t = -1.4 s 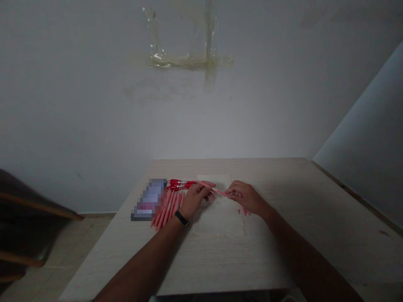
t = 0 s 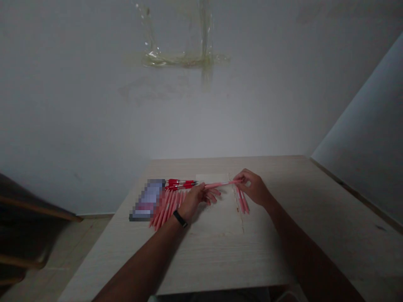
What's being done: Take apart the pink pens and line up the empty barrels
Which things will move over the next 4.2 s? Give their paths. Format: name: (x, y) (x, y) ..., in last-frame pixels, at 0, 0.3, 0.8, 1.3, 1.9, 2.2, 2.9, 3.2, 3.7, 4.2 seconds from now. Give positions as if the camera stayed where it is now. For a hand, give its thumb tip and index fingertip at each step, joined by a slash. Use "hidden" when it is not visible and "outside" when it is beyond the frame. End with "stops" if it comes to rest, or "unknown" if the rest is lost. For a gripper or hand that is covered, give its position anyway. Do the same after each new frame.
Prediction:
pink pen: (224, 184) (243, 178) (235, 184) (216, 189) (222, 200) (227, 201) (250, 199) stops
left hand: (206, 183)/(219, 190) (210, 187)/(217, 189) (214, 189)/(219, 193) (218, 196)/(216, 197) (221, 210)/(221, 209) (225, 208)/(225, 206) (221, 203)/(222, 203) stops
right hand: (237, 183)/(236, 183) (248, 172)/(247, 172) (238, 183)/(234, 179) (223, 203)/(218, 203) (225, 189)/(226, 182) (230, 184)/(231, 180) (246, 185)/(243, 182) stops

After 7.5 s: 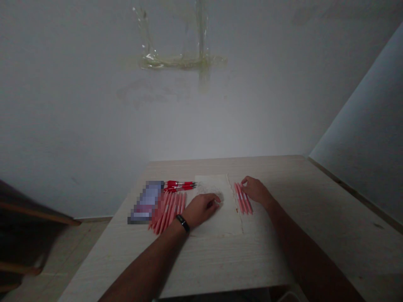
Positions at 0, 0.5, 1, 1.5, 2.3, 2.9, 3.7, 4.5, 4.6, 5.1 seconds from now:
pink pen: (184, 206) (184, 206) (184, 206) (186, 216) (209, 207) (218, 197) stops
left hand: (218, 206)/(220, 205) (217, 206)/(220, 205) (217, 205)/(219, 204) (187, 196)/(188, 193) (210, 190)/(209, 191) (216, 198)/(216, 199) (214, 197)/(214, 203) (215, 197)/(216, 198) stops
right hand: (243, 186)/(243, 185) (242, 186)/(243, 184) (242, 185)/(244, 183) (241, 185)/(242, 183) (222, 198)/(222, 199) (223, 194)/(225, 199) (221, 196)/(223, 200) (223, 193)/(224, 199) (223, 196)/(222, 195) (219, 199)/(218, 191)

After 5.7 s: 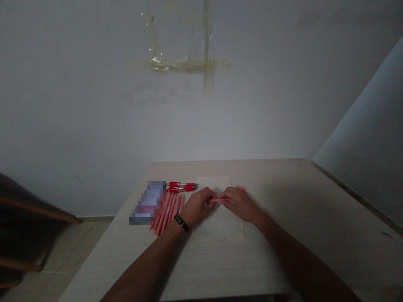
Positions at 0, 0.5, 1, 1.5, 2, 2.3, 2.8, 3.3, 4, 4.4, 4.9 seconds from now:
pink pen: (217, 200) (215, 201) (207, 190) (209, 204) (209, 211) (206, 213) hidden hidden hidden hidden hidden
pink pen grip section: hidden (224, 203) (230, 196) (230, 195) (230, 196) (230, 197) (232, 202) (224, 200) (228, 194) (236, 188) (227, 199)
white pen refill: hidden hidden (222, 192) (222, 191) (222, 192) (222, 193) (220, 199) (219, 204) (220, 199) (218, 196) (215, 196)
left hand: (216, 203)/(217, 202) (216, 203)/(217, 203) (210, 196)/(212, 193) (208, 198)/(210, 193) (211, 201)/(211, 198) (210, 201)/(211, 198) (215, 199)/(217, 195) (218, 207)/(221, 205) (216, 204)/(217, 206) (213, 200)/(213, 202) (213, 202)/(212, 204)
right hand: (221, 202)/(221, 202) (226, 206)/(220, 202) (233, 200)/(227, 197) (232, 199)/(227, 195) (232, 200)/(226, 197) (231, 200)/(226, 197) (230, 204)/(223, 201) (226, 203)/(223, 202) (231, 196)/(227, 196) (236, 190)/(232, 187) (227, 201)/(224, 200)

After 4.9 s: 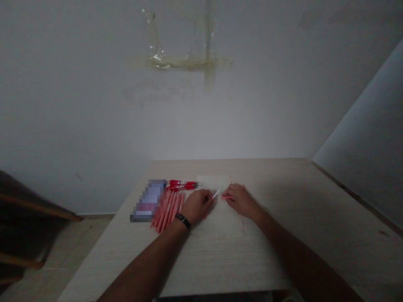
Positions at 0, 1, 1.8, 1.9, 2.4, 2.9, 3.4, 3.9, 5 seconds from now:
pink pen: hidden (208, 214) (208, 214) (208, 214) (208, 214) (208, 214) (208, 211) (209, 208) (214, 200)
white pen refill: (215, 195) (219, 197) (219, 195) (219, 195) (220, 196) (224, 198) (221, 206) (222, 209) (223, 209)
left hand: (213, 200)/(212, 203) (211, 201)/(213, 201) (211, 200)/(213, 200) (210, 200)/(213, 201) (211, 201)/(213, 201) (211, 203)/(214, 202) (219, 208)/(220, 207) (208, 199)/(209, 194) (214, 202)/(216, 198)
right hand: (227, 200)/(224, 198) (229, 195)/(229, 195) (235, 197)/(235, 198) (235, 199)/(234, 200) (235, 203)/(234, 202) (231, 198)/(231, 196) (226, 207)/(225, 207) (234, 209)/(233, 209) (228, 199)/(229, 200)

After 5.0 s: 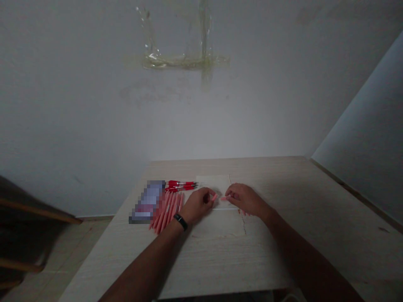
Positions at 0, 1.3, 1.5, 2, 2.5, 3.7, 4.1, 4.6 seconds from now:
right hand: (227, 198)/(228, 199) (218, 201)/(220, 199) (218, 200)/(220, 198) (219, 199)/(221, 197) (221, 196)/(223, 195) (220, 206)/(222, 204) (224, 195)/(224, 195) (220, 197)/(221, 197)

